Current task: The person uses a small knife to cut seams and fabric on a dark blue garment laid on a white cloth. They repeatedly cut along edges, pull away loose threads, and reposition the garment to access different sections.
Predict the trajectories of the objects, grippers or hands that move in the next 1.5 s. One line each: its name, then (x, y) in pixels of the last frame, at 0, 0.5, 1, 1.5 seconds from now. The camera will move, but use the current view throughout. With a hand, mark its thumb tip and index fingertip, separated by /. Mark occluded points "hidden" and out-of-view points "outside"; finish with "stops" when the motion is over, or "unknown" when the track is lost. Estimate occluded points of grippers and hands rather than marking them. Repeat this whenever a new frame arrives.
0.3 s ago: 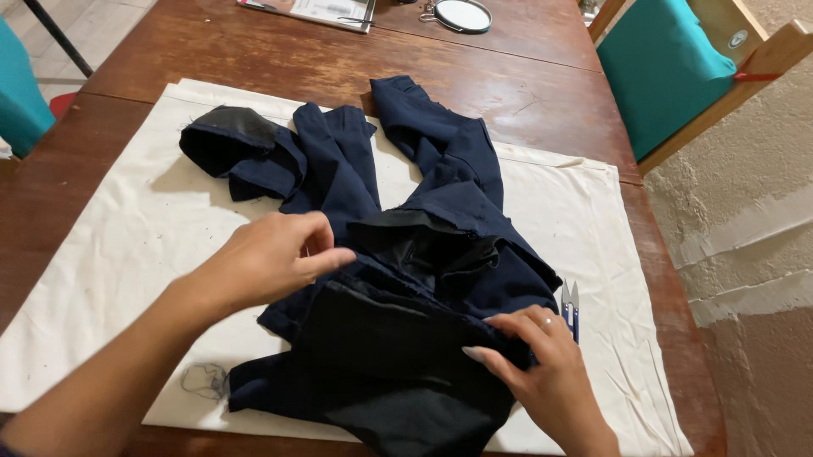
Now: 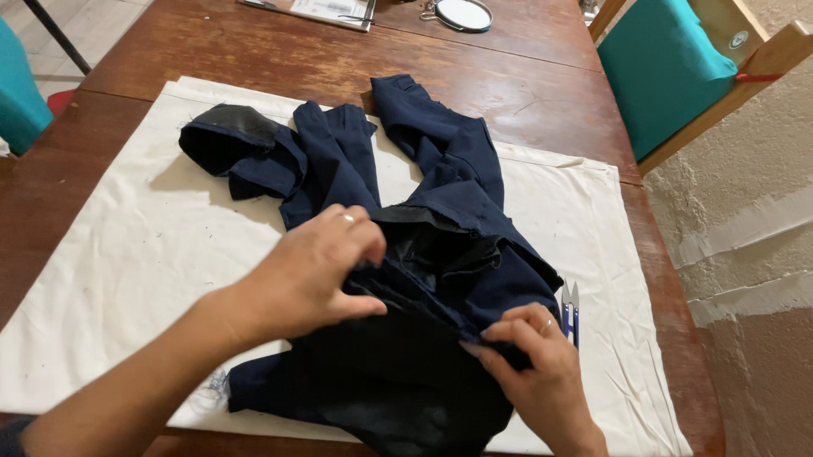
left hand: (383, 313)/(373, 266) (445, 349)/(467, 332) (391, 312)/(400, 295) (378, 297)/(365, 295)
right hand: (475, 347)/(489, 339) (479, 353)/(488, 351) (481, 352)/(491, 352) (443, 338)/(452, 327)

